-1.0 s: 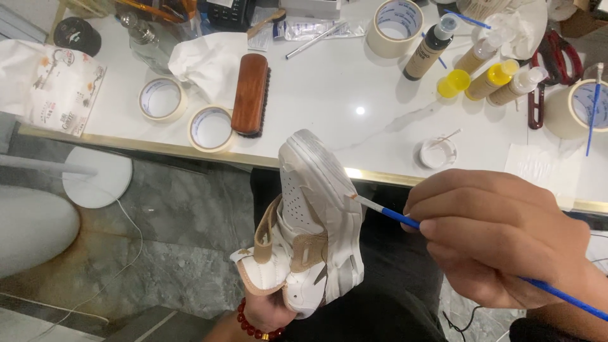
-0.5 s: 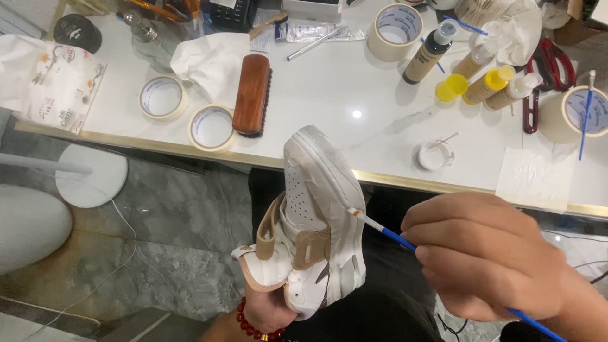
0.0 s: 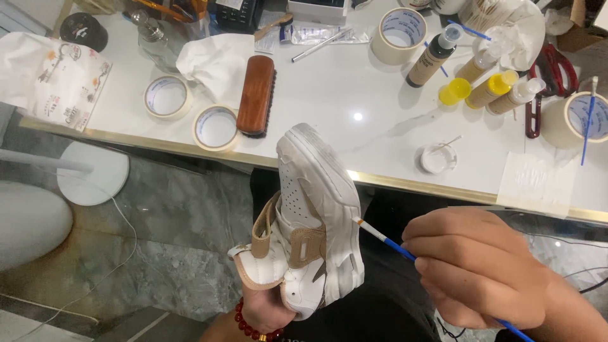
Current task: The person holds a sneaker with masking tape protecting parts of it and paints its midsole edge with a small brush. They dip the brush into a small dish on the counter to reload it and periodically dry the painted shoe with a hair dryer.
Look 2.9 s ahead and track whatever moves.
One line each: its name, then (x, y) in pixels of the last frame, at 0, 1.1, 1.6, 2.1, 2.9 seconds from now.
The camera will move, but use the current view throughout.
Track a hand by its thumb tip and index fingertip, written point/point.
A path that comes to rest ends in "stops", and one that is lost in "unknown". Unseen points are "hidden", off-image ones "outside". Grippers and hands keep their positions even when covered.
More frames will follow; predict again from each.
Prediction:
small blue-handled paintbrush: (448, 283) (485, 264) (474, 279) (480, 278) (495, 257)
left hand: (262, 256)/(290, 236) (275, 267)/(288, 242) (268, 264)/(290, 242) (275, 267)/(291, 241) (274, 267)/(299, 246)
right hand: (420, 272)/(419, 257) (433, 231)/(434, 224) (425, 247)/(426, 235) (434, 246)/(430, 236) (444, 237)/(444, 230)

